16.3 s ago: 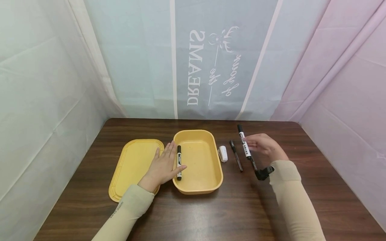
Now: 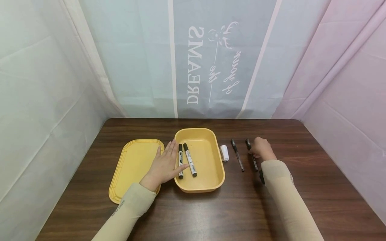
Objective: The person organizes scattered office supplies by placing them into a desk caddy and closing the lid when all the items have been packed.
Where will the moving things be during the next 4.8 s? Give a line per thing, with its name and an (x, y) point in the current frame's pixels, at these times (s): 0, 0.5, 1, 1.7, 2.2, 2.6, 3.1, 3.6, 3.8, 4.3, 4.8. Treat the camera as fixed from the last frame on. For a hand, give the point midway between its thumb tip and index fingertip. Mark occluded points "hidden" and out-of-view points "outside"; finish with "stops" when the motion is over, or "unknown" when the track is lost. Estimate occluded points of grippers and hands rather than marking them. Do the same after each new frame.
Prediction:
black gel pen: (252, 155) (252, 155) (252, 155) (252, 154) (252, 154) (252, 154) (252, 154) (249, 152) (249, 151) (243, 150) (241, 147)
right hand: (255, 152) (256, 152) (256, 153) (256, 153) (257, 152) (256, 153) (256, 151) (253, 149) (252, 149) (247, 148) (244, 145)

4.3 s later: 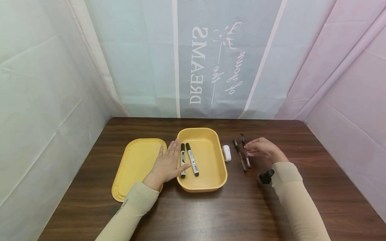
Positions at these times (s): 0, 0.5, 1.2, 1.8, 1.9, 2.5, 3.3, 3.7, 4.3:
black gel pen: (245, 151) (243, 148) (238, 146) (236, 145) (235, 145) (232, 144) (226, 144) (222, 145) (217, 146)
right hand: (249, 148) (246, 145) (241, 143) (239, 142) (238, 141) (234, 141) (228, 142) (224, 143) (219, 143)

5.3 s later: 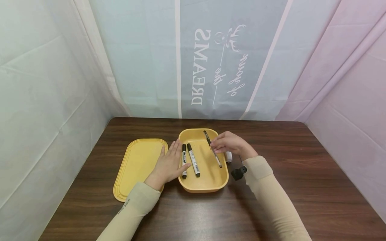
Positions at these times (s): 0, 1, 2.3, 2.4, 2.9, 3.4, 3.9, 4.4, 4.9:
black gel pen: (213, 149) (209, 150) (200, 155) (200, 156) (200, 160) stops
right hand: (214, 146) (210, 148) (203, 153) (204, 153) (203, 155) (202, 157) (202, 157) (201, 155) (197, 152)

